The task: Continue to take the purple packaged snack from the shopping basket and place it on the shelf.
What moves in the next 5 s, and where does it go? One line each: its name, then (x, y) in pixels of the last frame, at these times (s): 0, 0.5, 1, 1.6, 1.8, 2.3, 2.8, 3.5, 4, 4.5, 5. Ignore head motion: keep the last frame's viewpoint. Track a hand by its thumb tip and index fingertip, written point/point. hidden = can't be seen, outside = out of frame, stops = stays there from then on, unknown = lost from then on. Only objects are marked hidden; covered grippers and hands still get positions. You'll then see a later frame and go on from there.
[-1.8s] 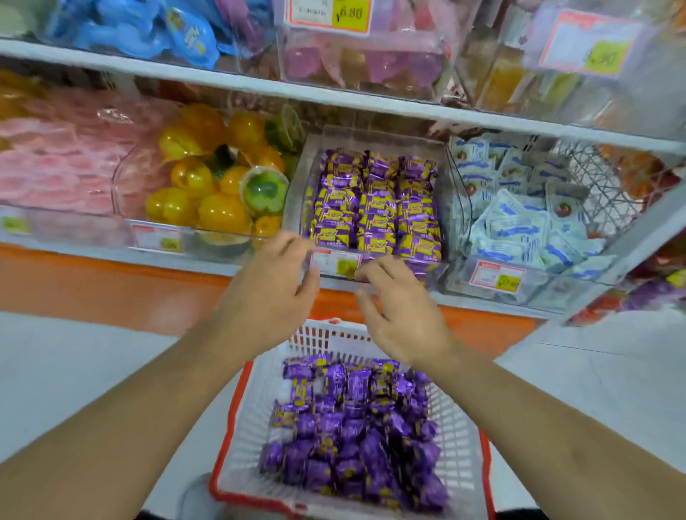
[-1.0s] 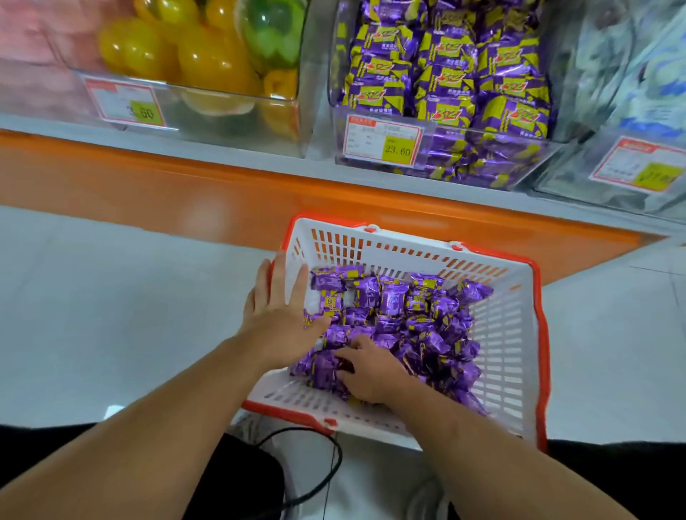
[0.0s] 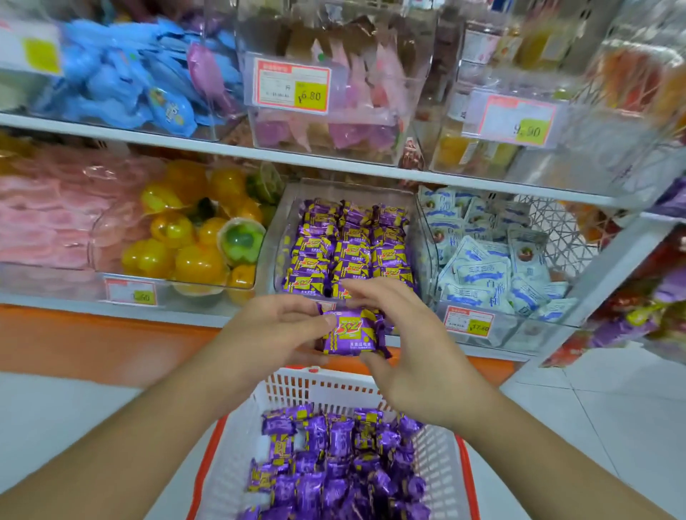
purple and yellow snack packet: (350, 331) (366, 261) (355, 226) (353, 229) (350, 232) stops
purple and yellow snack packet: hidden hidden hidden hidden hidden outside outside (276, 475) (356, 387) (379, 337) (395, 243)
left hand: (338, 321)/(330, 320) (312, 251)/(310, 218) (317, 254)/(315, 225) (317, 259)/(321, 230) (310, 274)/(316, 249) (280, 427)/(277, 389) (265, 458)/(236, 408) (261, 434)/(237, 405) (343, 345)/(345, 362) (384, 334)/(370, 306) (385, 256)/(382, 224)
right hand: (367, 354)/(347, 286) (368, 273)/(372, 247) (365, 241)/(356, 223) (360, 243)/(350, 218) (365, 255)/(355, 233) (314, 465)/(308, 447) outside/(248, 499) (280, 488)/(280, 475) (355, 344)/(367, 373) (375, 290)/(405, 339) (429, 246)/(428, 228)

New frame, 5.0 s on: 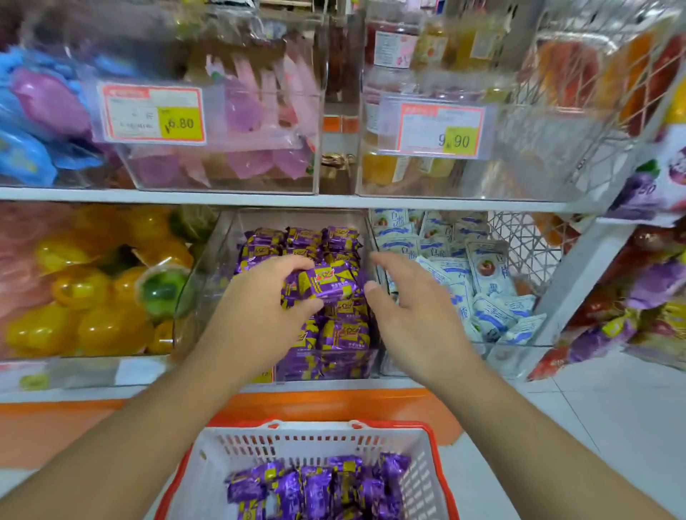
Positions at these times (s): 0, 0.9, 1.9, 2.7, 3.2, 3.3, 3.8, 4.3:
purple and yellow snack packet: (330, 282) (350, 261) (340, 263) stops
purple and yellow snack packet: hidden hidden hidden outside outside outside (283, 389) (287, 354)
left hand: (321, 297)/(315, 259) (354, 275)/(354, 249) (267, 459)/(277, 420) outside/(205, 489) outside/(212, 490) (211, 518)/(210, 501) (238, 415)/(265, 419) (262, 402)/(257, 341)
right hand: (370, 280)/(369, 257) (350, 302)/(369, 253) (343, 386)/(342, 358) outside outside outside (271, 436)/(258, 386) (279, 400)/(282, 335)

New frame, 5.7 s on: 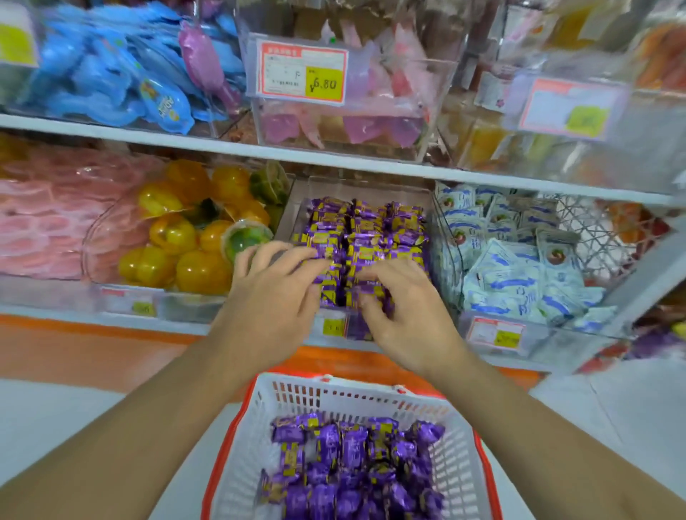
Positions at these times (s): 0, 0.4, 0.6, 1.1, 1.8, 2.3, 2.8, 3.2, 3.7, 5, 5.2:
purple and yellow snack packet: hidden hidden hidden outside (351, 381) (370, 340) (371, 264) (362, 248) (362, 247) (366, 240) (366, 240)
left hand: (314, 287)/(323, 267) (305, 454)/(312, 432) (286, 492)/(292, 481) (286, 463)/(289, 455) (336, 371)/(337, 369) (370, 316)/(359, 310) (350, 261)/(351, 239) (358, 259)/(362, 243) (351, 278)/(361, 248) (279, 473)/(267, 416) (278, 469)/(271, 420)
right hand: (368, 300)/(361, 281) (356, 463)/(349, 455) (333, 512)/(332, 495) outside (367, 404)/(350, 367) (374, 315)/(368, 302) (375, 273)/(385, 248) (370, 258)/(368, 238) (385, 274)/(374, 252) outside outside

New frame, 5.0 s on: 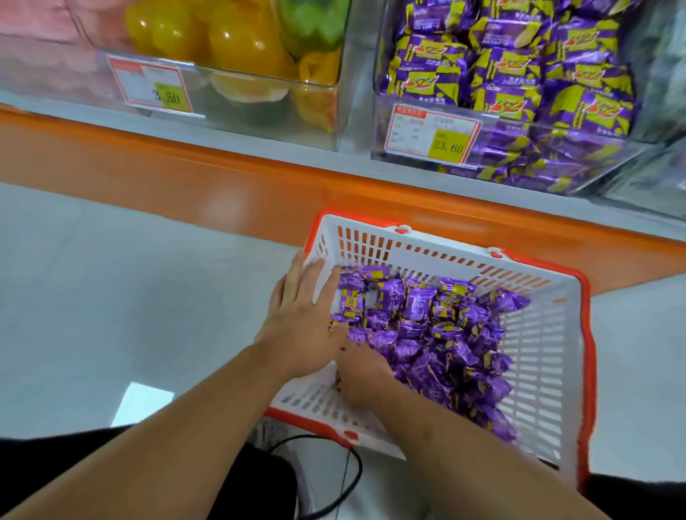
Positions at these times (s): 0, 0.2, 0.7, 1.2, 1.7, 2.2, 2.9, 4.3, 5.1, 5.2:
purple and yellow snack packet: hidden (342, 378) (442, 259) (581, 145) (632, 21) (595, 27) (625, 17) hidden (615, 9) (615, 9)
purple and yellow snack packet: hidden hidden (349, 340) (349, 340) hidden hidden hidden (327, 325) (387, 282) (409, 278)
left hand: (346, 319)/(333, 264) (345, 316)/(338, 268) (444, 225)/(416, 249) (582, 196)/(626, 79) (651, 37)/outside (613, 35)/outside (628, 27)/outside (324, 278)/(316, 244) (347, 250)/(347, 249) (385, 218)/(394, 236)
right hand: (343, 375)/(336, 352) (342, 378)/(344, 370) (453, 289)/(453, 258) (621, 206)/(676, 58) outside (664, 61)/outside (678, 56)/outside (317, 341)/(326, 311) (363, 284)/(379, 286) (398, 245)/(425, 262)

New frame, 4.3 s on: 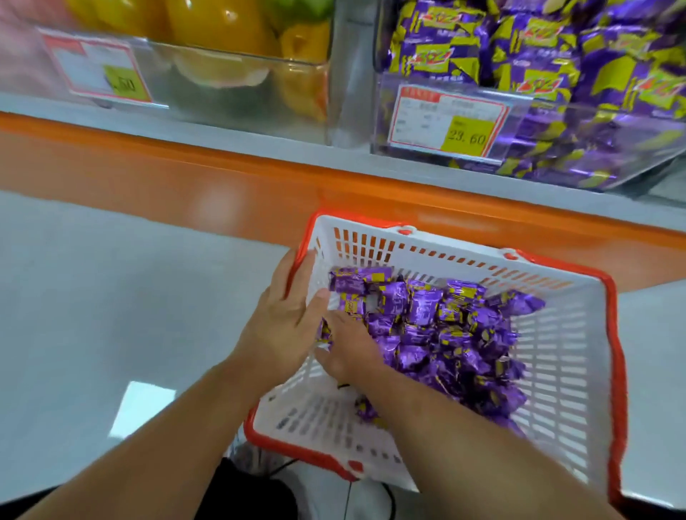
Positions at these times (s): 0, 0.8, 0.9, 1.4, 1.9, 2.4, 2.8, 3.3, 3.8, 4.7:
purple and yellow snack packet: (326, 332) (394, 297) (422, 300) (647, 121) outside outside outside (677, 16) stops
left hand: (320, 289)/(310, 250) (346, 259)/(345, 256) (390, 224)/(401, 245) (649, 214)/outside outside (684, 45)/outside outside outside/(640, 73) (341, 299)/(321, 244) (352, 294)/(319, 260)
right hand: (315, 351)/(325, 317) (366, 302)/(384, 303) (410, 263)/(442, 280) outside outside outside outside outside (434, 340)/(435, 316) (407, 363)/(422, 379)

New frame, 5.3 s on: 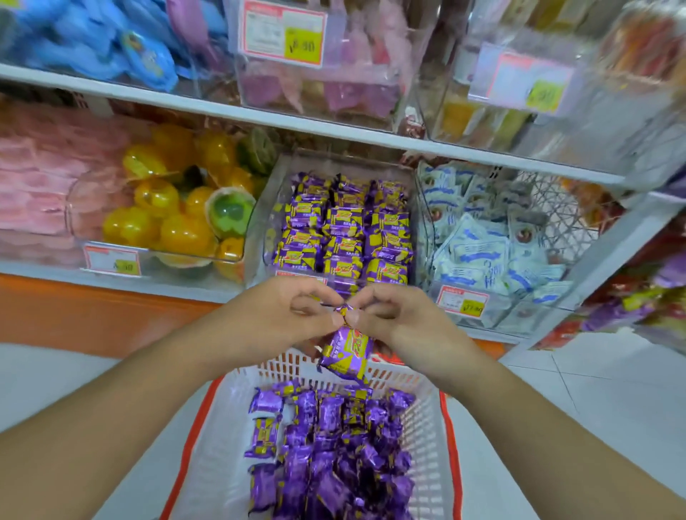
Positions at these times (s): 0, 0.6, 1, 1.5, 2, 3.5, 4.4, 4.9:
purple and yellow snack packet: (346, 353) (350, 241) (349, 244) (350, 244) (345, 243) (345, 243) hidden hidden
purple and yellow snack packet: (265, 436) (265, 436) (265, 436) (265, 436) (265, 436) (275, 400) (316, 235) (306, 233)
left hand: (341, 318)/(345, 305) (339, 242)/(326, 229) (346, 264)/(350, 236) (348, 263)/(349, 233) (269, 363)/(272, 340) (253, 371)/(256, 378) (273, 231)/(270, 208) (279, 247)/(269, 203)
right hand: (347, 312)/(350, 315) (353, 258)/(358, 227) (370, 258)/(361, 235) (367, 266)/(361, 245) (324, 383)/(320, 358) (256, 417)/(274, 379) (308, 248)/(318, 214) (301, 240)/(314, 208)

